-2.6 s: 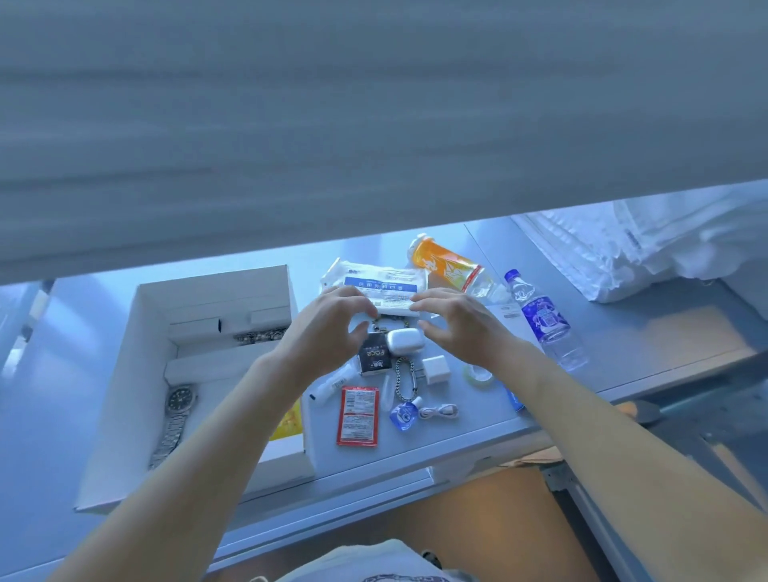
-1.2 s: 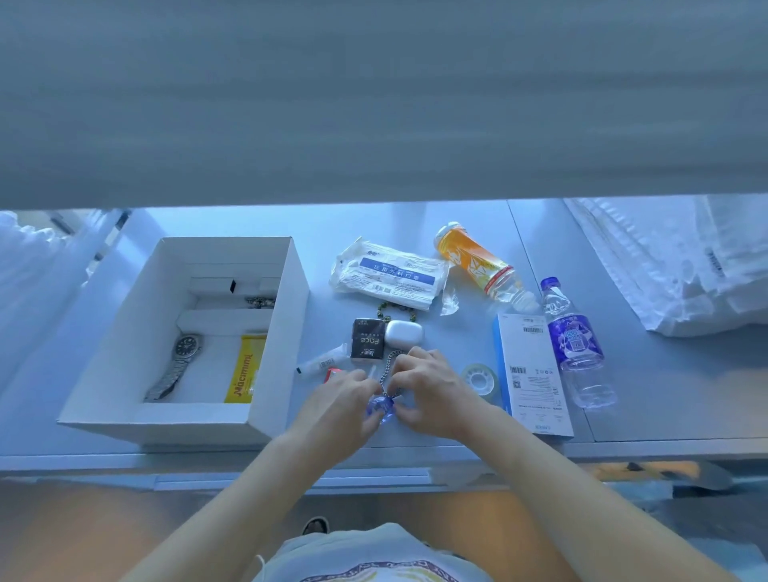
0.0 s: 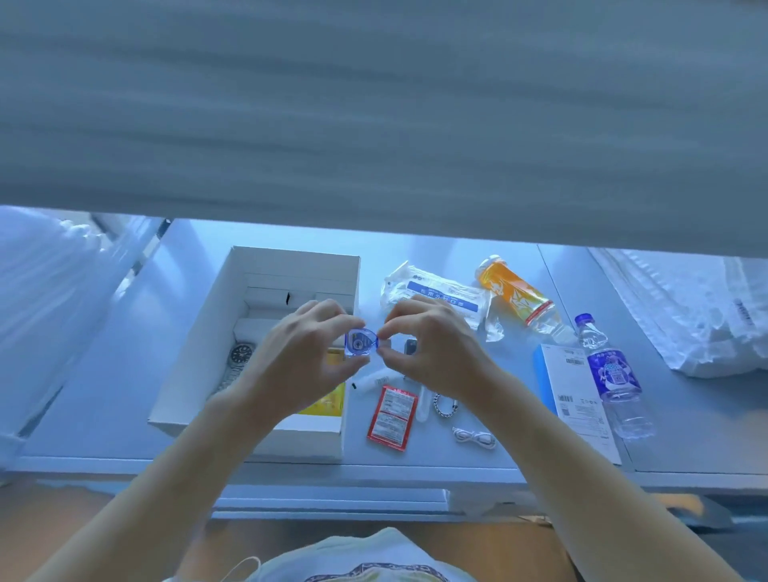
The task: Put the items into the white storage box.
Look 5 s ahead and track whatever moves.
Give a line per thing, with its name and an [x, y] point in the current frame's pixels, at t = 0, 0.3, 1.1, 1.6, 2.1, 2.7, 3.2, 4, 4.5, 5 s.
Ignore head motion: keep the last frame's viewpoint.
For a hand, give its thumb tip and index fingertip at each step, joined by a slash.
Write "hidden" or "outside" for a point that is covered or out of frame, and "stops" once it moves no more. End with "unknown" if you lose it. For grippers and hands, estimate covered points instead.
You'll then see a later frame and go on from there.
small blue correction tape: [360, 342] [281, 339] [258, 417] [239, 340] stops
coiled white cable: [474, 437] [474, 437] [474, 437] [474, 437] [474, 437] [474, 437] [474, 437] [474, 437] [474, 437] [488, 430]
slim translucent white case: [424, 403] [424, 403] [424, 403] [424, 403] [424, 403] [424, 403] [424, 403] [424, 403] [424, 403] [431, 389]
left hand: [366, 357]/[363, 327] [285, 353]/[285, 328] [263, 424]/[271, 405] [237, 351]/[237, 328] [181, 325]/[210, 301] [181, 323]/[207, 302] [244, 310]/[258, 296] [426, 378]/[436, 365] [428, 423]/[424, 410] [427, 409]/[426, 405]
right hand: [381, 343]/[380, 343] [300, 342]/[301, 338] [272, 415]/[275, 417] [251, 340]/[255, 342] [258, 336]/[260, 335] [260, 328]/[250, 335] [316, 310]/[303, 305] [463, 367]/[449, 359] [471, 435]/[463, 419] [486, 433]/[482, 435]

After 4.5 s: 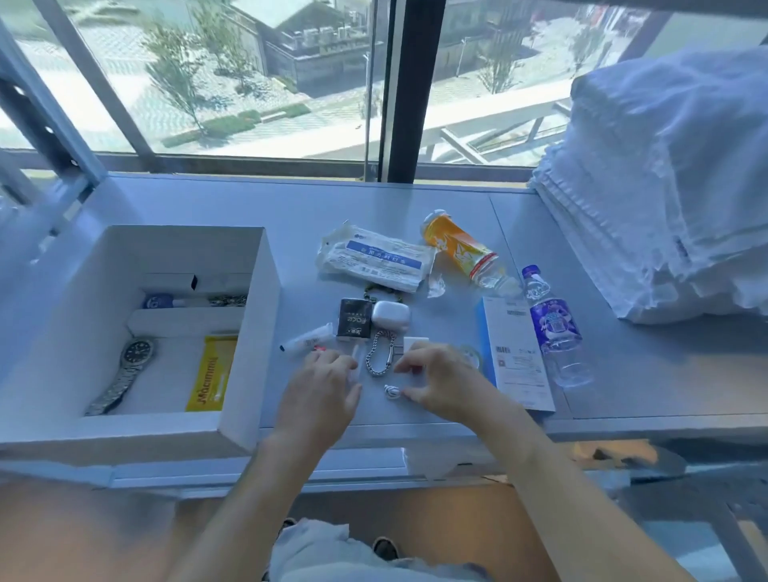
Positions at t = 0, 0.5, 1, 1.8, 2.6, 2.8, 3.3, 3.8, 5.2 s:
coiled white cable: [394, 391] [416, 384] [409, 329] [213, 271] [235, 298] stops
slim translucent white case: [355, 359] [357, 342] [358, 323] [138, 297] [205, 296] [198, 299] stops
small white tube: [307, 340] [307, 340] [307, 340] [307, 340] [307, 340] [307, 340] [307, 340] [307, 340] [329, 339]
left hand: [358, 381]/[355, 369] [356, 367]/[356, 363] [342, 340]/[347, 327] [108, 315]/[109, 298] [163, 293]/[172, 301] [149, 285]/[165, 296] [160, 264]/[178, 270] [254, 267]/[270, 257] [321, 347]/[321, 325]
right hand: [401, 391]/[395, 375] [417, 388]/[413, 390] [407, 336]/[405, 333] [210, 272]/[206, 274] [244, 281]/[234, 284] [242, 272]/[226, 274] [224, 266]/[208, 266] [310, 278]/[302, 259] [409, 339]/[396, 325]

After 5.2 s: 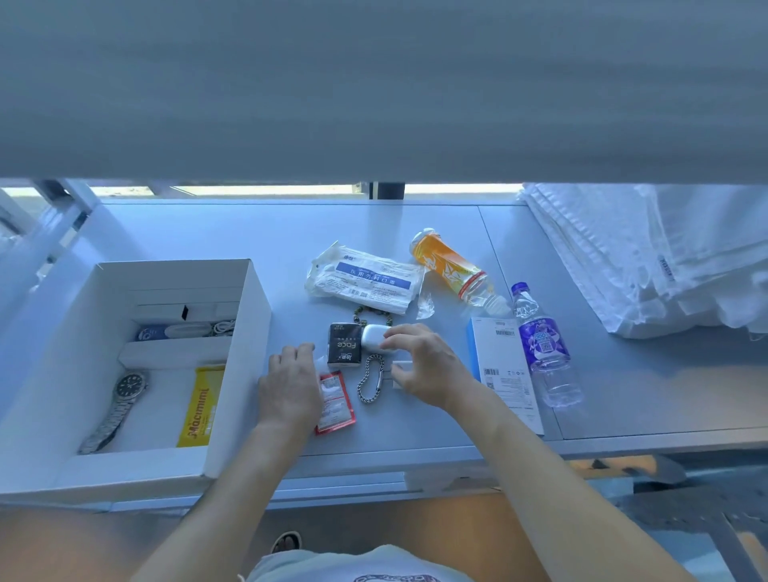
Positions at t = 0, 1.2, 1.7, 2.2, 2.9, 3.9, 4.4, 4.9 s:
small white tube: [319, 365] [305, 310] [130, 312] outside outside outside [163, 322] [232, 326]
dark beaded bracelet: [372, 316] [376, 299] [222, 277] [148, 314] [148, 335] [153, 331] stops
left hand: [311, 374]/[311, 350] [300, 320]/[308, 298] [138, 323]/[143, 299] [41, 365]/[20, 350] [32, 365]/[10, 350] [47, 351]/[31, 332] [162, 325]/[179, 308] [209, 326]/[223, 330]
right hand: [398, 364]/[384, 350] [392, 288]/[389, 286] [233, 262]/[223, 260] [151, 300]/[141, 302] [165, 330]/[161, 333] [182, 311]/[173, 321] [237, 317]/[230, 306] [306, 335]/[297, 332]

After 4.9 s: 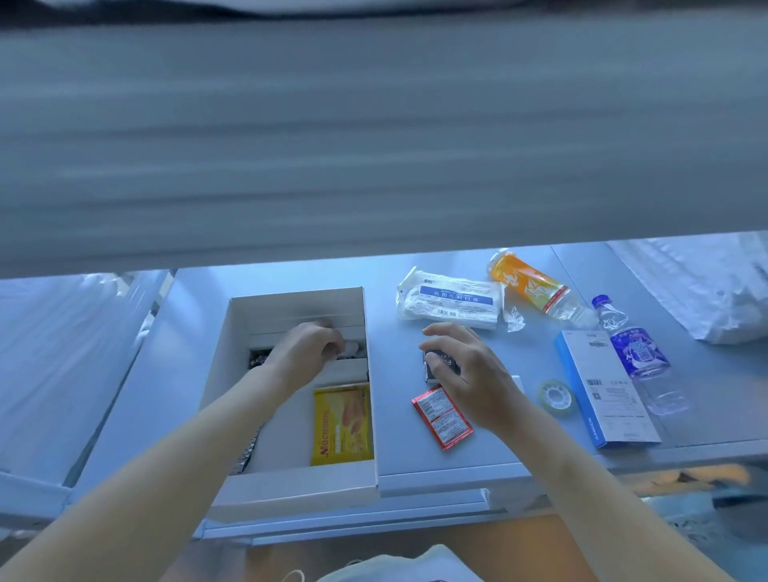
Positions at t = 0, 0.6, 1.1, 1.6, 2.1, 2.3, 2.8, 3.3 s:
red and white sachet: [442, 418] [442, 418] [442, 418] [452, 419] [447, 437] [449, 452] [451, 456] [458, 456]
small black packet: [437, 366] [437, 366] [437, 366] [437, 366] [437, 366] [441, 363] [434, 363] [468, 359]
left hand: [323, 351]/[335, 354] [329, 343]/[346, 332] [412, 367]/[425, 347] [476, 437]/[456, 392] [466, 461]/[447, 428] [469, 472]/[446, 426] [471, 469]/[445, 441] [456, 494]/[449, 448]
right hand: [434, 354]/[422, 351] [472, 358]/[463, 355] [506, 381]/[494, 373] [519, 411]/[509, 383] [470, 400]/[461, 365] [449, 384]/[440, 341] [443, 382]/[434, 349] [469, 384]/[469, 341]

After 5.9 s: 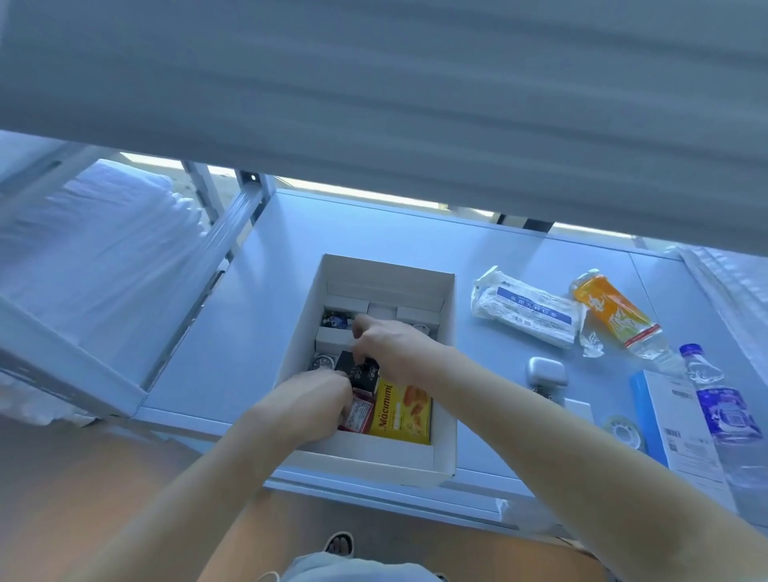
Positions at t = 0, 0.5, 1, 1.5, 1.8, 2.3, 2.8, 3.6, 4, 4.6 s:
silver chain bracelet: [544, 391] [544, 391] [544, 391] [544, 391] [544, 391] [546, 410] [546, 419] [402, 364] [353, 391] [355, 405]
right hand: [381, 360]/[361, 352] [397, 355]/[365, 361] [392, 345]/[369, 346] [484, 339]/[470, 329] [593, 391]/[580, 369] [585, 423]/[574, 391] [564, 428]/[549, 391] [413, 378]/[411, 360] [372, 402]/[360, 397] [397, 394]/[376, 403]

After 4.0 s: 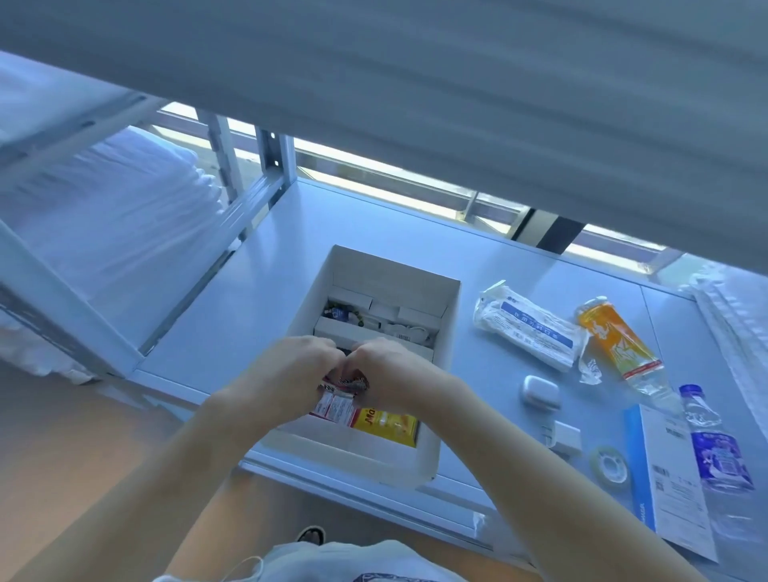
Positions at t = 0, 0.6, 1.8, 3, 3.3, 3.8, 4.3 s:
clear tape roll: [611, 468] [611, 468] [611, 468] [582, 416] [525, 371] [357, 368] [337, 400]
right hand: [362, 396]/[351, 389] [388, 392]/[366, 398] [550, 404]/[541, 386] [592, 438]/[590, 396] [528, 393]/[522, 351] [355, 385]/[335, 357] [333, 419]/[321, 401]

